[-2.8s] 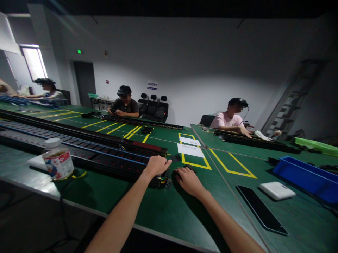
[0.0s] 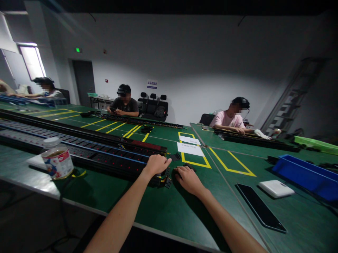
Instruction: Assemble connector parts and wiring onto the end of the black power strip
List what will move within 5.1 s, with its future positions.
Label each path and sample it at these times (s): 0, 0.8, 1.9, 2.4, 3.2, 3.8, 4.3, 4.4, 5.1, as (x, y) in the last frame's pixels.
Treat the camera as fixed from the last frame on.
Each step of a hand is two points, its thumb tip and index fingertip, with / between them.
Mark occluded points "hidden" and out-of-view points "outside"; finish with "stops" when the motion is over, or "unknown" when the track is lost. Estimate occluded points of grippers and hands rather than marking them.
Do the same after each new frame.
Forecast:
black connector with yellow-green wires: hidden (177, 176) (186, 167) (181, 169) (181, 169) (182, 166) (183, 166) (183, 166) (190, 167)
left hand: (171, 159)/(164, 165) (171, 159)/(165, 165) (167, 151)/(162, 159) (164, 147)/(160, 155) (177, 163)/(175, 165) (177, 166)/(178, 166) (179, 165)/(182, 162) (178, 162)/(181, 158) (165, 148)/(163, 147)
right hand: (177, 174)/(174, 171) (177, 174)/(174, 171) (192, 168)/(189, 165) (180, 168)/(179, 170) (180, 169)/(181, 173) (183, 166)/(180, 164) (182, 161)/(181, 161) (184, 161)/(182, 160) (180, 173)/(182, 173)

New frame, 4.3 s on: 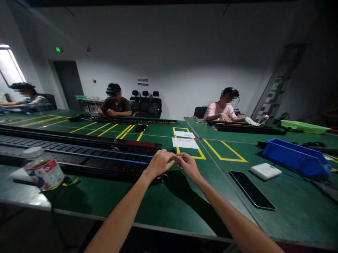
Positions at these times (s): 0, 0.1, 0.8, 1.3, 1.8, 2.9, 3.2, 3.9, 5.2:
left hand: (174, 161)/(176, 158) (172, 158)/(175, 154) (159, 146)/(156, 145) (155, 143)/(153, 146) (156, 144)/(155, 147) stops
right hand: (177, 157)/(175, 156) (179, 156)/(177, 156) (175, 168)/(177, 168) stops

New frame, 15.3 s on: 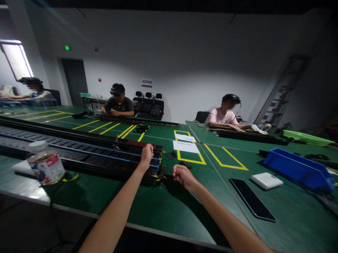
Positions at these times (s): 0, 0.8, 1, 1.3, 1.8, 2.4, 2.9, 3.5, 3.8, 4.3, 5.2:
left hand: (151, 145)/(151, 150) (151, 147)/(151, 150) (151, 148)/(151, 150) (151, 148)/(151, 150) (151, 148)/(151, 150) (154, 148)/(155, 149) (158, 150)/(158, 150) (159, 151)/(158, 151) (158, 154)/(159, 153) stops
right hand: (175, 174)/(175, 173) (175, 173)/(175, 173) (175, 173)/(175, 173) (175, 174)/(174, 173) (176, 174)/(174, 173) (175, 173)/(175, 172) (173, 170)/(172, 169) (169, 164)/(166, 162) (167, 160)/(163, 156) (165, 159)/(161, 155) (167, 156)/(162, 157)

